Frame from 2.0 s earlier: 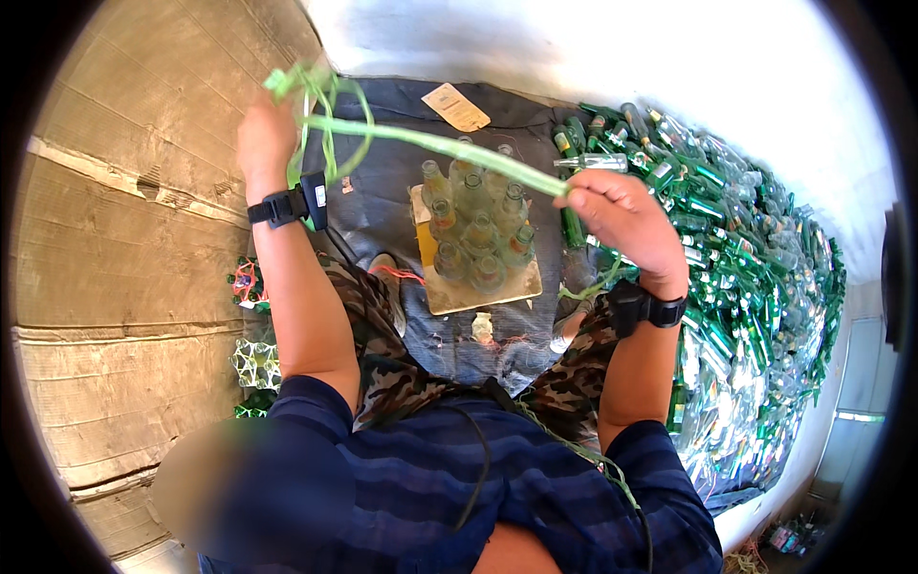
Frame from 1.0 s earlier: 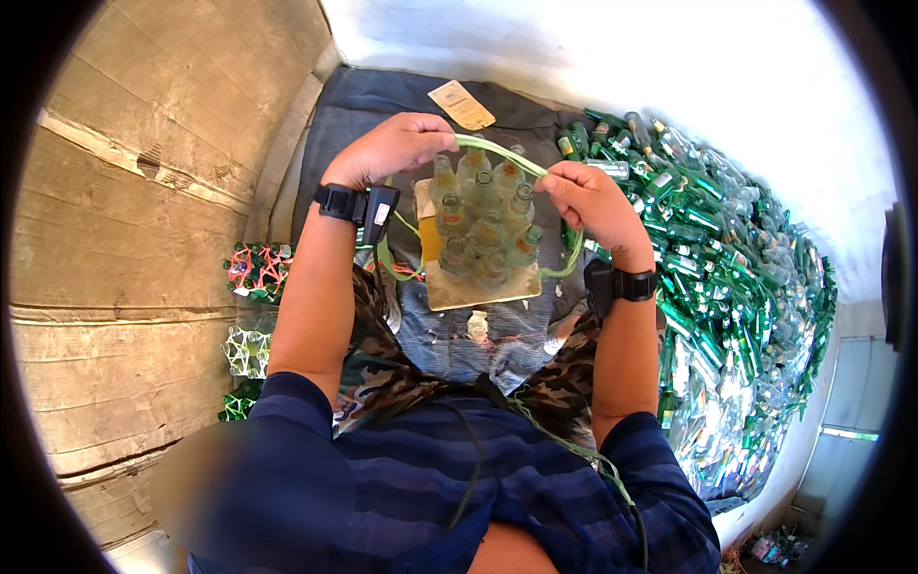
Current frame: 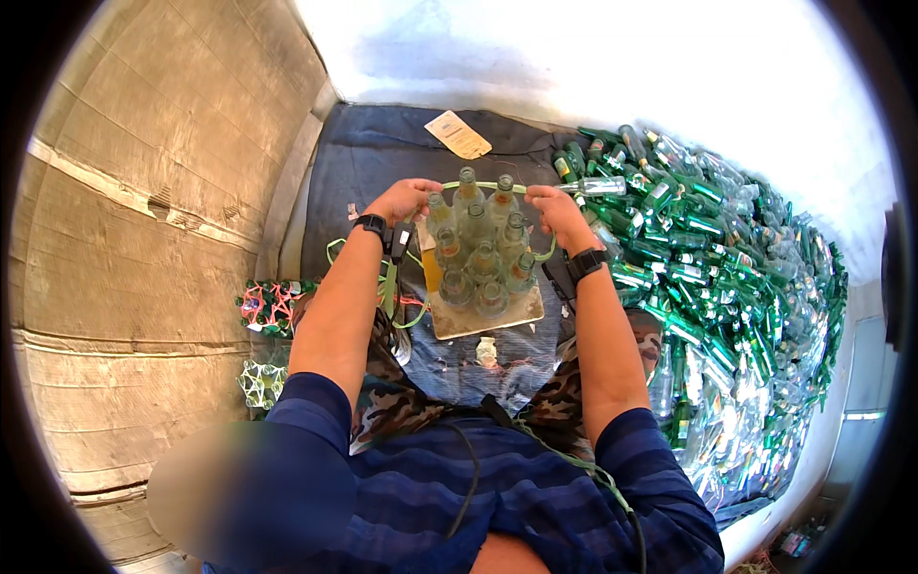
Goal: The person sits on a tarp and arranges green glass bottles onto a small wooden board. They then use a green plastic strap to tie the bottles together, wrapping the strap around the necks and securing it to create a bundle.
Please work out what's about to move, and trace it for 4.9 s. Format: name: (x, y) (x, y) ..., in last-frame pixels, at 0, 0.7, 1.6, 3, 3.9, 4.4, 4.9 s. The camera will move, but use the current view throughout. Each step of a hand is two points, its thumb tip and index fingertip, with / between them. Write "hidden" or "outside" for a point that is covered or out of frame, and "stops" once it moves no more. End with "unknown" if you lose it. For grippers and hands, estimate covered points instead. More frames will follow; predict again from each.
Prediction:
green plastic strap: (485, 185) (521, 225) (535, 296) (498, 322) stops
left hand: (430, 197)/(442, 191) (424, 236)/(436, 228) (456, 299)/(456, 297) (489, 321)/(492, 323) (506, 323)/(499, 331) (494, 324)/(490, 324) (499, 319)/(500, 322)
right hand: (535, 200)/(527, 192) (533, 246)/(527, 240) (531, 305)/(529, 300) (500, 338)/(499, 342) (503, 339)/(501, 338) (502, 337)/(504, 341) (495, 352)/(496, 348)

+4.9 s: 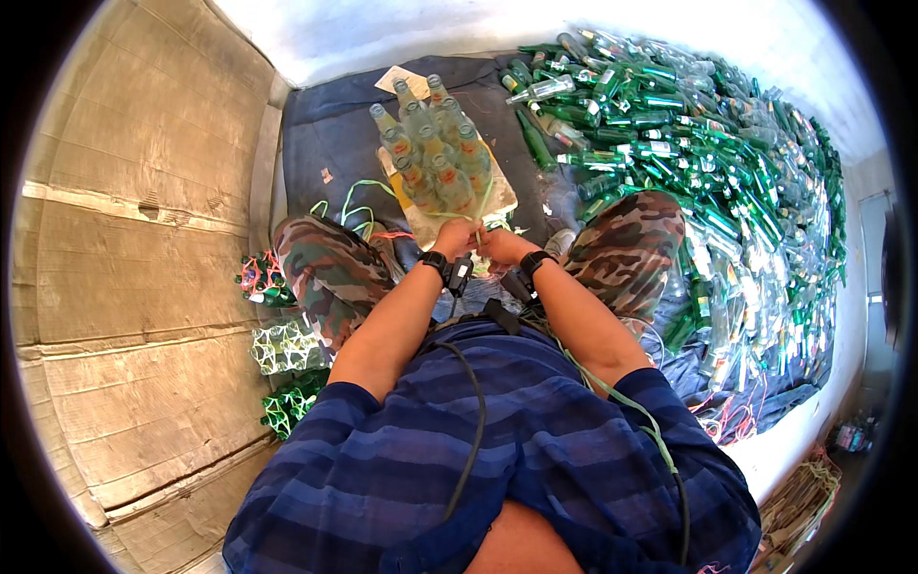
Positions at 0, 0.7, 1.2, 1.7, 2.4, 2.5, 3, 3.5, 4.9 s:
green plastic strap: (478, 218) (483, 218) (484, 218) (494, 213) (489, 203) (492, 202) (496, 197) (503, 199) (499, 213)
left hand: (481, 221)/(483, 225) (481, 229)/(477, 234) (483, 231)/(487, 225) (492, 223)/(489, 224) (496, 218)/(493, 212) (501, 218)/(498, 209) (506, 212)/(505, 200) (511, 214)/(515, 205) (502, 215)/(504, 216)
right hand: (486, 254)/(486, 252) (490, 230)/(494, 232) (494, 232)/(498, 233) (500, 203)/(501, 211) (500, 205)/(501, 205) (505, 204)/(506, 206) (512, 202)/(514, 204) (514, 207)/(512, 209) (505, 232)/(509, 231)

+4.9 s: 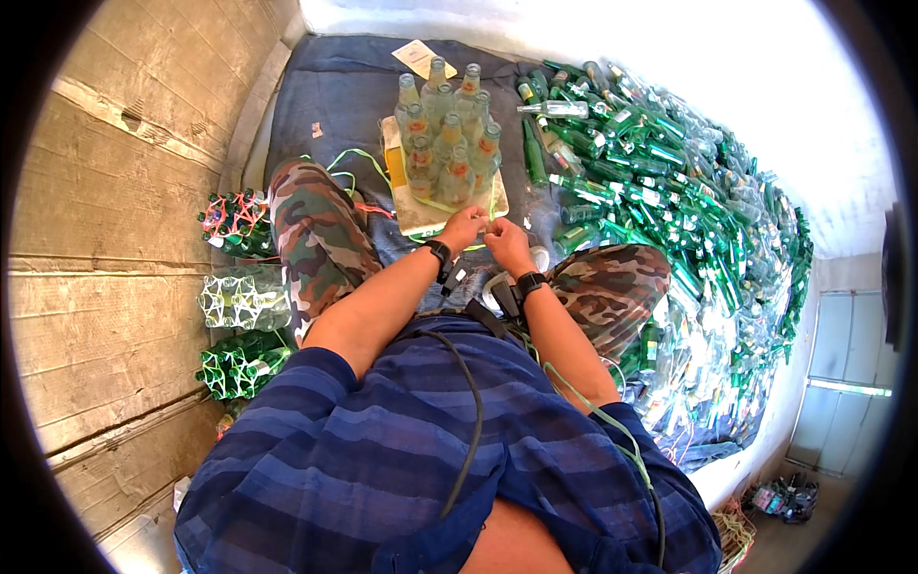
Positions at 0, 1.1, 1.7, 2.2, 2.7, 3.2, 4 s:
green plastic strap: (485, 215) (473, 220) (474, 232) (467, 243) (480, 214) (471, 211) (472, 205)
left hand: (487, 218)/(488, 220) (478, 244)/(468, 237) (476, 254)/(469, 258) (470, 264)/(469, 272) (476, 280)/(473, 284) (472, 280)/(470, 285) (484, 227)/(483, 231)
right hand: (487, 236)/(491, 236) (477, 218)/(480, 225) (477, 215)/(483, 225) (467, 256)/(472, 262) (472, 220)/(472, 224) (479, 209)/(476, 213) (489, 232)/(486, 220)

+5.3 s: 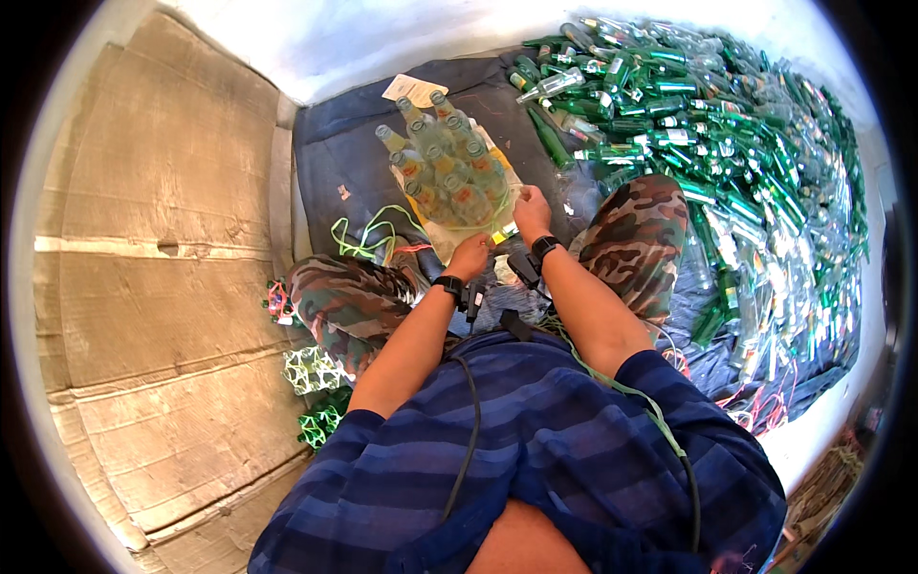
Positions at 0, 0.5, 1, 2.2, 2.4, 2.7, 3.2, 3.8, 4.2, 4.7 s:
green plastic strap: (495, 220) (494, 214) (491, 218) (498, 221) (496, 223) (503, 218) (518, 249) (482, 237) (483, 223) (496, 226)
left hand: (485, 246)/(492, 245) (483, 237)/(484, 240) (482, 232)/(486, 232) (502, 239)/(504, 243) (501, 239)/(505, 244) (504, 238)/(507, 240) (498, 247)/(497, 251) (477, 200)/(465, 169) stops
right hand: (519, 197)/(519, 193) (499, 205)/(499, 207) (499, 207)/(498, 205) (506, 243)/(500, 232) (508, 245)/(504, 234) (503, 220)/(500, 223) (507, 217)/(505, 223) (460, 197)/(464, 195) (452, 171)/(459, 170) (480, 181)/(489, 182)

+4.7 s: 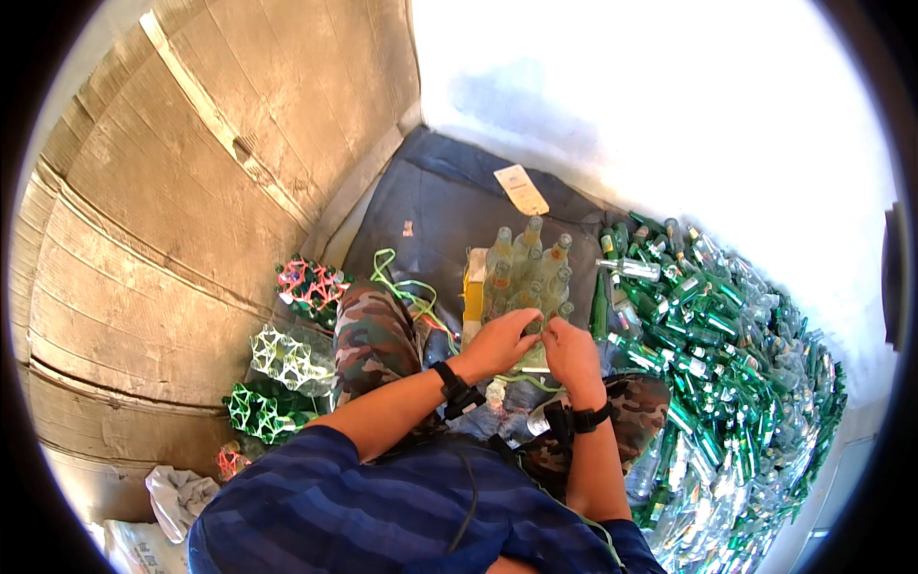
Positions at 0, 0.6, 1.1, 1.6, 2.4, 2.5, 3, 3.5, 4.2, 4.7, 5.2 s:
green plastic strap: (536, 373) (530, 380) (525, 380) (565, 348) (532, 261) (529, 265) (523, 256) (541, 242) (516, 228) (546, 231) (573, 255)
left hand: (537, 338)/(540, 316) (530, 344)/(542, 336) (534, 347)/(533, 343) (531, 349)/(532, 341) (505, 321)/(498, 332) (496, 315)/(489, 327) (488, 284)/(485, 298) (488, 273)/(482, 287) (489, 268)/(484, 285) (491, 268)/(486, 277) (509, 300)/(505, 288)
right hand: (549, 331)/(554, 334) (538, 350)/(542, 352) (539, 357)/(541, 357) (604, 357)/(605, 365) (569, 246)/(568, 256) (558, 243)/(560, 252) (557, 235)/(564, 248) (591, 223)/(592, 233) (549, 220)/(551, 223) (578, 256)/(576, 262) (583, 314)/(575, 318)

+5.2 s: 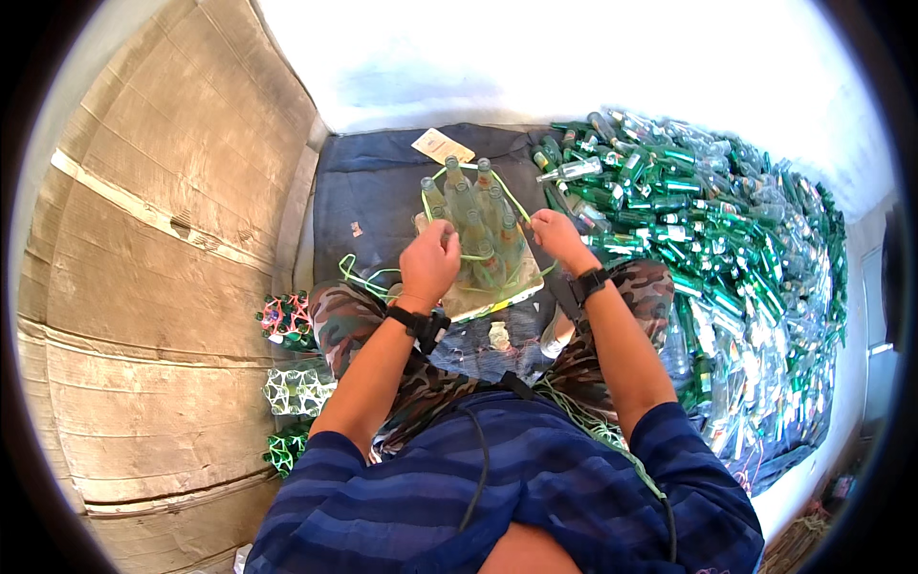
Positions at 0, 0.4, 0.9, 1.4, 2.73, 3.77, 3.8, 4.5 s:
green plastic strap: (495, 175) (501, 190) (508, 206) (509, 235) (467, 246) (456, 231) (457, 232) (471, 240)
left hand: (455, 239)/(447, 231) (495, 263)/(478, 245) (495, 262)/(478, 248) (488, 256)/(473, 245) (487, 261)/(476, 243) (497, 257)/(494, 236) (497, 256)/(492, 233) (494, 258)/(478, 254)
right hand: (533, 224)/(528, 231) (523, 245)/(519, 251) (514, 252)/(517, 258) (502, 257)/(508, 262) (505, 266)/(511, 266) (481, 241)/(481, 235) (480, 238)/(481, 231) (505, 237)/(512, 237)

